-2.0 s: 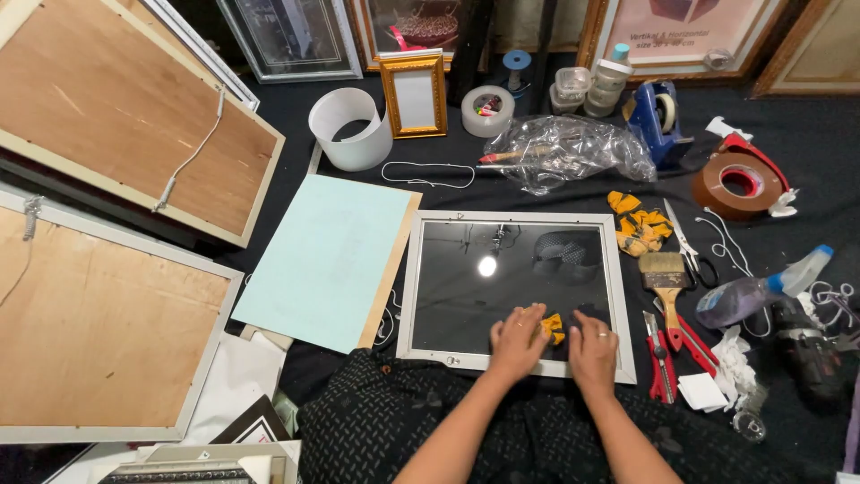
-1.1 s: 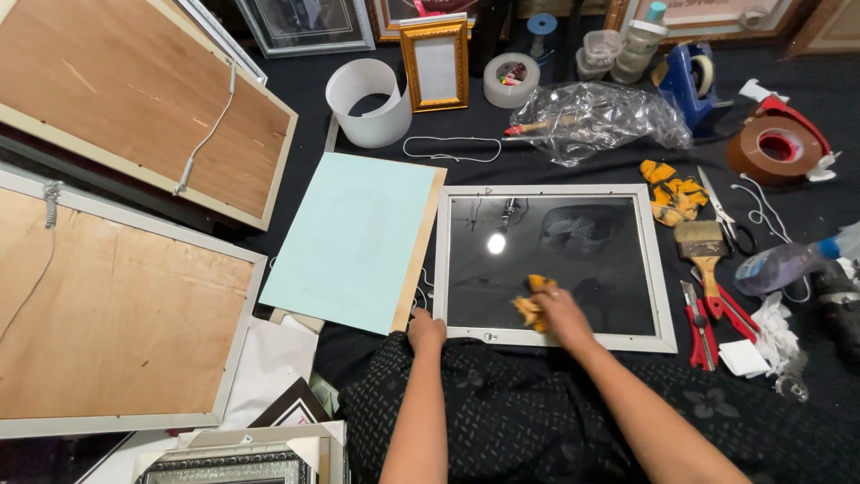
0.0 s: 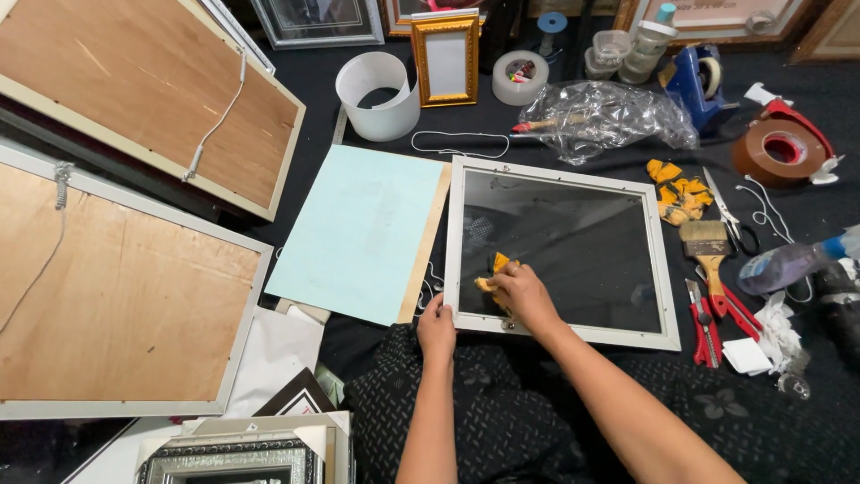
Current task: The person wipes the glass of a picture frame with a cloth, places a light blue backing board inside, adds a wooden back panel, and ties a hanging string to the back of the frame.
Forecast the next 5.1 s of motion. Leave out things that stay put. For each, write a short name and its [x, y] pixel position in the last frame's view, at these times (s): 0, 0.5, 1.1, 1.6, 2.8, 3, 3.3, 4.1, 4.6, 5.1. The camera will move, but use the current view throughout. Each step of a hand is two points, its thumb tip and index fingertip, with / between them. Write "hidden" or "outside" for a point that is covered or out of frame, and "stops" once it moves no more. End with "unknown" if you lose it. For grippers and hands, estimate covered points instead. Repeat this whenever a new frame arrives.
yellow patterned cloth: [496, 278] [483, 276] [586, 296] [521, 274] [552, 247] [647, 263] [493, 221] [528, 195] [576, 202] [512, 213]
white picture frame with glass: [559, 251] [559, 249] [558, 249] [560, 251] [565, 245] [562, 244] [563, 241] [556, 229] stops
left hand: [446, 306]/[444, 294] [445, 304]/[446, 295] [444, 306]/[446, 297] [441, 303]/[445, 298] [443, 269]/[449, 289] [448, 264]/[448, 276] [447, 265]/[452, 290] stops
right hand: [495, 292]/[491, 288] [487, 296]/[480, 295] [586, 304]/[581, 305] [513, 290]/[509, 270] [558, 268]/[548, 248] [649, 281]/[650, 253] [490, 246]/[483, 231] [528, 214]/[521, 192] [595, 219]/[570, 197] [518, 239]/[503, 215]

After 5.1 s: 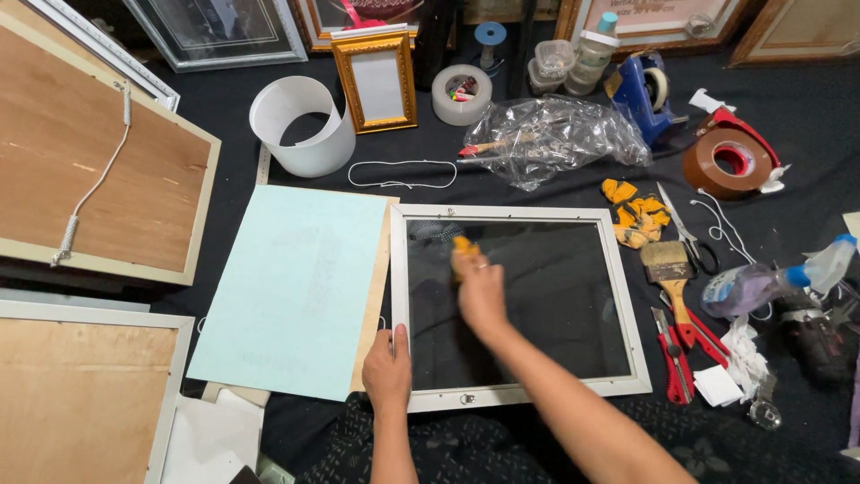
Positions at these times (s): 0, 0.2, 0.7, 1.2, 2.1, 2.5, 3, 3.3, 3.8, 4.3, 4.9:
yellow patterned cloth: [464, 253] [413, 287] [593, 300] [454, 331] [415, 363] [434, 350] [423, 372] [444, 377] [552, 338] [552, 345] [635, 364]
left hand: [399, 329]/[397, 355] [396, 331]/[397, 356] [393, 334]/[398, 331] [384, 337]/[391, 329] [381, 343]/[391, 329] [384, 341]/[393, 328] [385, 341]/[395, 327] [382, 341]/[394, 328] [387, 341]/[390, 328] [383, 340]/[384, 335] [419, 387]/[395, 367]
right hand: [472, 280]/[454, 255] [420, 319]/[406, 294] [589, 319]/[591, 292] [473, 360]/[452, 329] [434, 379]/[424, 371] [449, 367]/[440, 355] [438, 382]/[433, 376] [453, 383]/[452, 378] [559, 352]/[554, 336] [562, 350]/[552, 336] [651, 352]/[663, 345]

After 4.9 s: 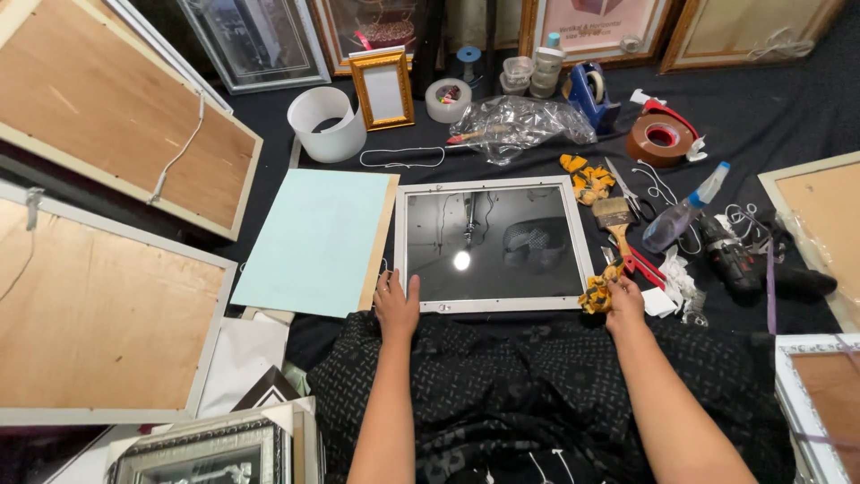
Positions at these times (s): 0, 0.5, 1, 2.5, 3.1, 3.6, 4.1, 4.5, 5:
yellow patterned cloth: [599, 290] [591, 272] [566, 232] [546, 316] [523, 321] [520, 319] [555, 295] [654, 269] [645, 270]
light blue backing sheet: [316, 239] [316, 239] [316, 239] [316, 239] [316, 236] [308, 231] [314, 248] [327, 236] [443, 245]
left hand: [415, 276]/[397, 271] [428, 304]/[408, 285] [522, 340]/[507, 328] [371, 274]/[373, 272] [339, 305]/[332, 314] [298, 282]/[289, 284] [326, 323]/[324, 331] [356, 285]/[350, 285] [419, 319]/[415, 312]
right hand: [610, 276]/[622, 273] [604, 262]/[619, 254] [575, 220]/[583, 205] [548, 299]/[548, 297] [521, 308]/[517, 307] [519, 309]/[513, 307] [555, 281]/[555, 274] [617, 277]/[627, 258] [605, 253]/[585, 267]

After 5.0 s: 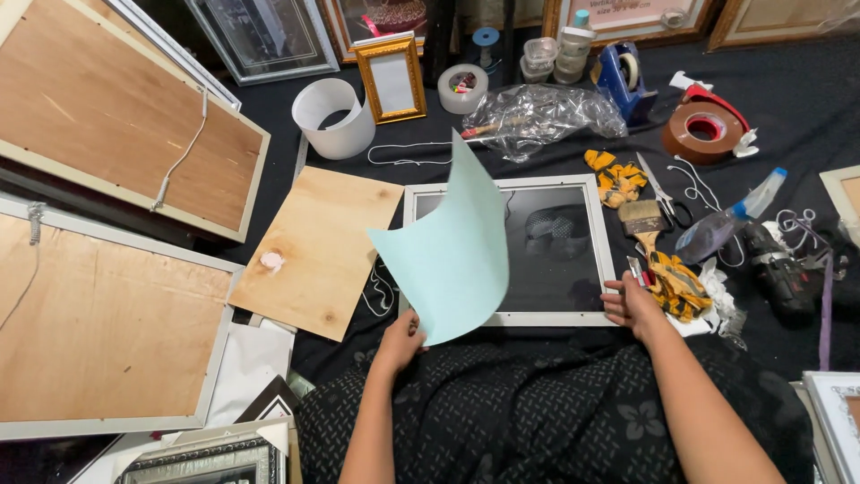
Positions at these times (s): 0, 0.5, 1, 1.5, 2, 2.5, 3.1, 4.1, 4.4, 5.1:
light blue backing sheet: [454, 255] [488, 263] [506, 259] [502, 255] [501, 256] [503, 245] [503, 241] [494, 252] stops
left hand: [426, 337]/[422, 329] [411, 335]/[408, 325] [412, 308]/[412, 299] [402, 302]/[401, 289] [403, 290]/[407, 276] [420, 314]/[395, 293] [416, 310]/[396, 301] [462, 322]/[439, 288] [446, 309]/[419, 289] [324, 303]/[332, 314]
right hand: [629, 271]/[607, 283] [581, 294]/[592, 292] [592, 299]/[607, 283] [585, 288]/[590, 270] [593, 296]/[596, 276] [592, 299]/[620, 289] [595, 291]/[617, 283] [567, 301]/[572, 280] [568, 307]/[574, 286] [543, 312]/[544, 309]

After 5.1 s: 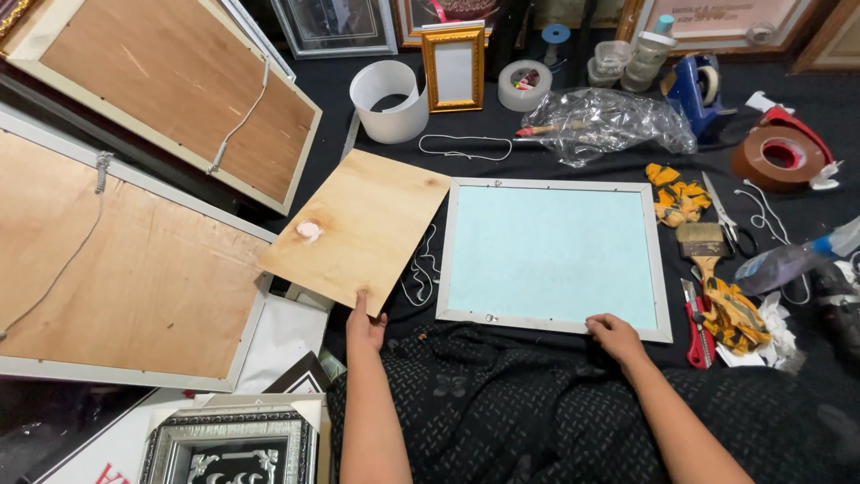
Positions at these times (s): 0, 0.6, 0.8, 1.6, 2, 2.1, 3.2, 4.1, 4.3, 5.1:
wooden back panel: [359, 227] [394, 187] [445, 229] [344, 165] [458, 194] [502, 213] [552, 249] stops
left hand: [364, 285]/[368, 297] [359, 293]/[353, 272] [392, 298]/[397, 272] [345, 285]/[330, 282] [388, 282]/[387, 278] [414, 280]/[416, 277] [445, 301]/[441, 282] [457, 310]/[445, 287] stops
right hand: [588, 323]/[587, 320] [575, 332]/[573, 330] [574, 332]/[573, 330] [572, 332]/[571, 331] [662, 281]/[645, 280] [720, 272]/[691, 272] [655, 307]/[659, 305] [644, 319]/[662, 313] [641, 322]/[662, 311] [635, 328]/[662, 307]

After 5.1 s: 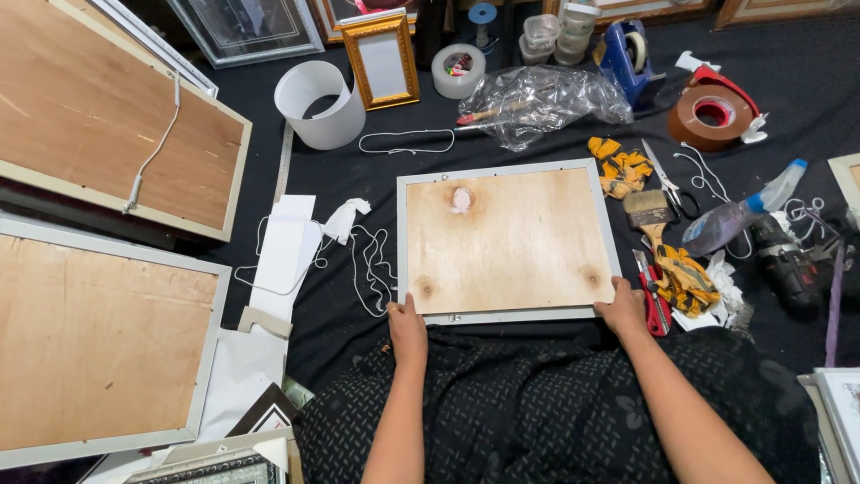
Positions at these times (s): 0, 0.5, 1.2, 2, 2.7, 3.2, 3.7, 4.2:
wooden back panel: [507, 239] [507, 239] [508, 236] [496, 237] [491, 235] [493, 236] [493, 234] [483, 237]
left hand: [417, 316]/[405, 293] [420, 316]/[407, 297] [423, 316]/[407, 297] [490, 330]/[486, 309] [507, 347]/[498, 312] [508, 349]/[501, 313] [505, 347]/[501, 311] [498, 345]/[487, 315]
right hand: [594, 304]/[617, 278] [598, 301]/[618, 277] [600, 297]/[621, 278] [590, 299]/[606, 277] [515, 309]/[512, 285] [510, 301]/[508, 297] [530, 296]/[524, 287] [575, 302]/[591, 284]

